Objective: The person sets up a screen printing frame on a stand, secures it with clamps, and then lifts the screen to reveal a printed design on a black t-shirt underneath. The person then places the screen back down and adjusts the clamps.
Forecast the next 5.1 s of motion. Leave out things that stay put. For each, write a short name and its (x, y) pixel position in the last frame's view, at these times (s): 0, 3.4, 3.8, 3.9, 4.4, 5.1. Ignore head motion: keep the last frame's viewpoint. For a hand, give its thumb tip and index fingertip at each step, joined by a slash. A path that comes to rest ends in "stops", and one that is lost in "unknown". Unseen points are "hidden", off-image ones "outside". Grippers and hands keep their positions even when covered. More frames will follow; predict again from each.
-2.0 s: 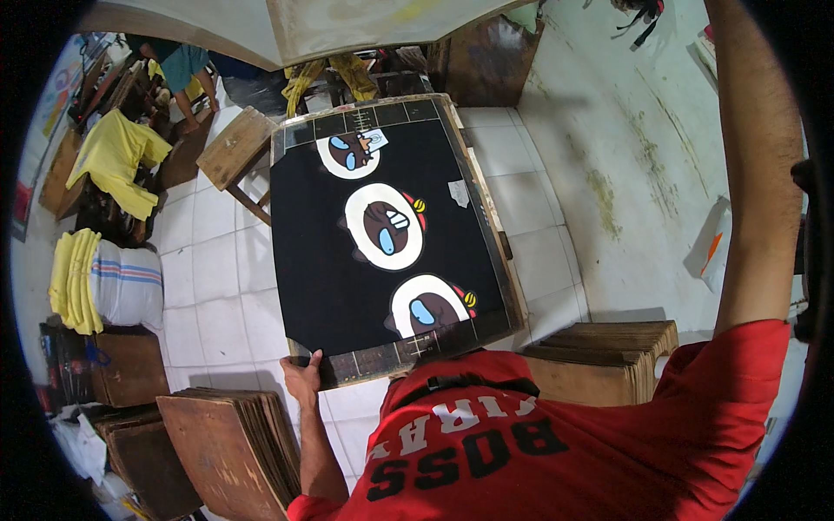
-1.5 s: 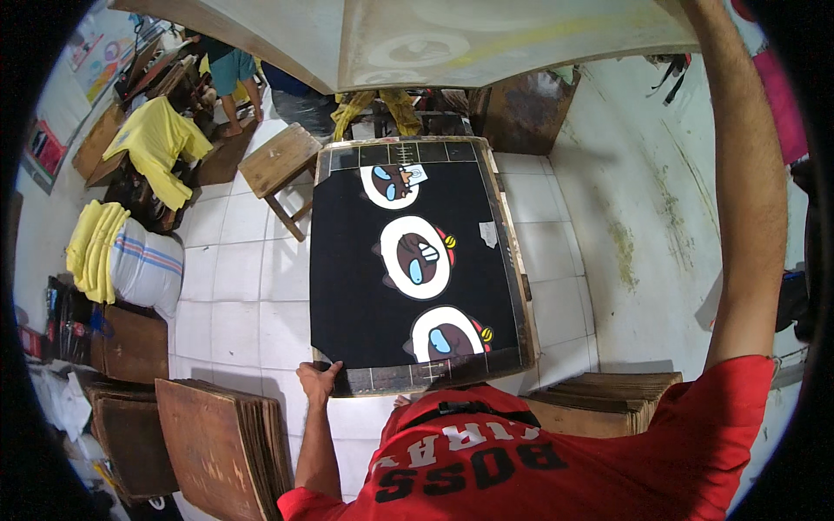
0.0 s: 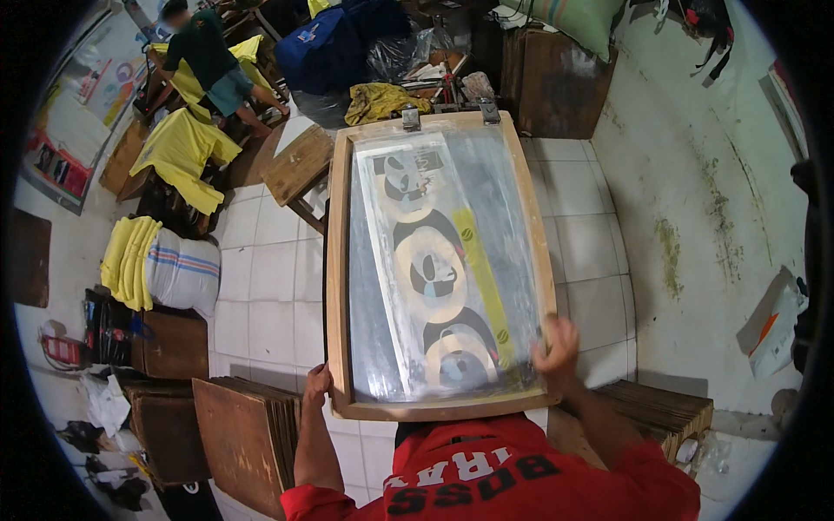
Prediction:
wooden screen printing frame: (439, 264) hidden hidden hidden (308, 53) (447, 294)
left hand: (328, 361)/(331, 366) (352, 357)/(326, 353) (351, 356)/(323, 353) (350, 356)/(322, 353) (358, 346)/(327, 345) (269, 361)/(270, 364)

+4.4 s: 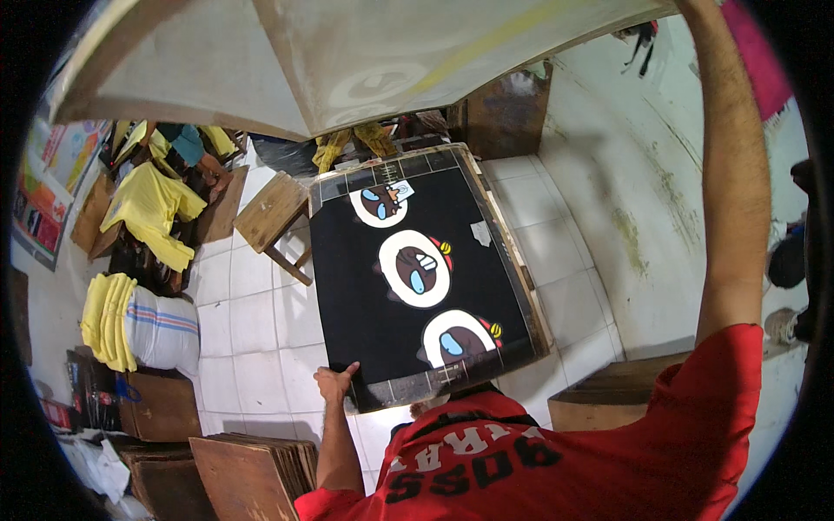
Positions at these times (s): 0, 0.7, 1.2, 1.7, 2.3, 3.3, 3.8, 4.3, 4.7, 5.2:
wooden screen printing frame: (352, 63) (435, 288) (432, 278) (427, 282) (427, 294) (427, 288) (422, 278) (418, 273) stops
left hand: (357, 364)/(325, 371) (271, 393)/(271, 400) (311, 402)/(309, 408) (328, 368)/(341, 374) (328, 367)/(339, 368) (331, 367)/(342, 368) (327, 362)/(340, 363) (328, 363)/(337, 366) (325, 369)/(333, 372) (327, 372)/(336, 375)
right hand: outside (497, 397)/(499, 381) (545, 329)/(551, 319) (540, 291)/(531, 303) (537, 301)/(532, 306) (536, 304)/(531, 309) (542, 296)/(531, 305) (523, 235)/(507, 247) (504, 203)/(490, 214) (507, 205)/(494, 214)

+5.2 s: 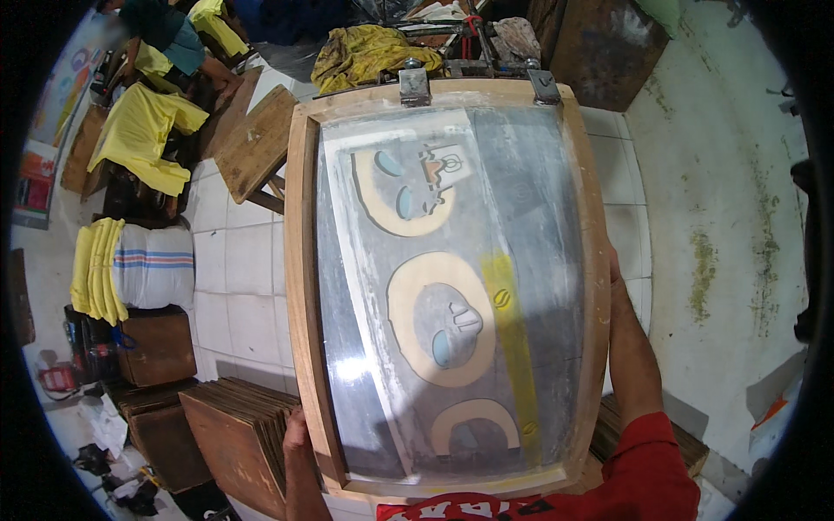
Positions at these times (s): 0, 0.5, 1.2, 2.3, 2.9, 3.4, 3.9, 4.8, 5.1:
wooden screen printing frame: (450, 293) (449, 292) (451, 295) (450, 294) (448, 291) (446, 294) (445, 299) (433, 291) (433, 291)
left hand: (310, 406)/(321, 404) (311, 406)/(321, 405) (311, 407)/(321, 405) (309, 403)/(320, 402) (388, 176)/(348, 147) (408, 180)/(372, 153) (510, 357)/(482, 324) (491, 302)/(442, 305) (492, 252)/(439, 253)
right hand: (603, 222)/(580, 224) (599, 222)/(578, 225) (604, 258)/(586, 260) (601, 294)/(590, 292) (608, 289)/(612, 272) (600, 289)/(600, 275) (595, 281)/(597, 269) (646, 322)/(644, 309) (672, 283)/(667, 275)

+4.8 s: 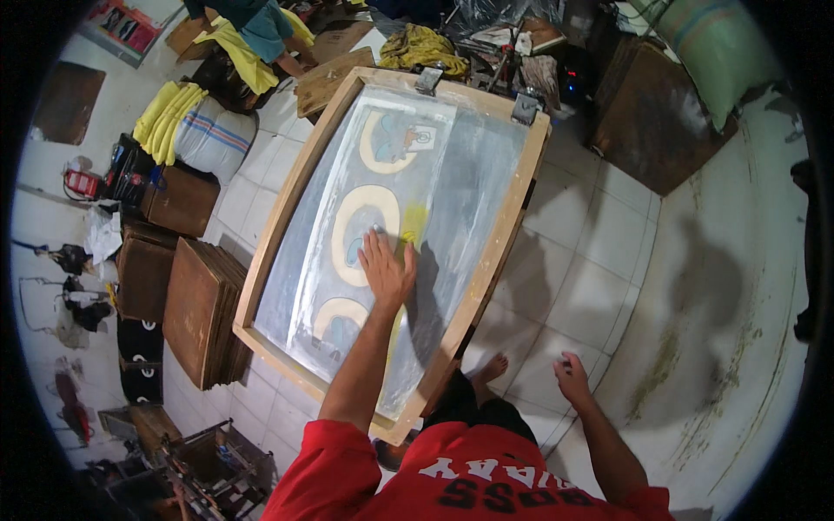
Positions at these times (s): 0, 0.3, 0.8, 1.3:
left hand: (411, 248)/(378, 231) (431, 214)/(394, 196) (419, 193)/(380, 190) (480, 196)/(447, 206)
right hand: (553, 363)/(561, 353) (598, 343)/(601, 337) (622, 233)/(620, 236) (612, 125)/(610, 129)

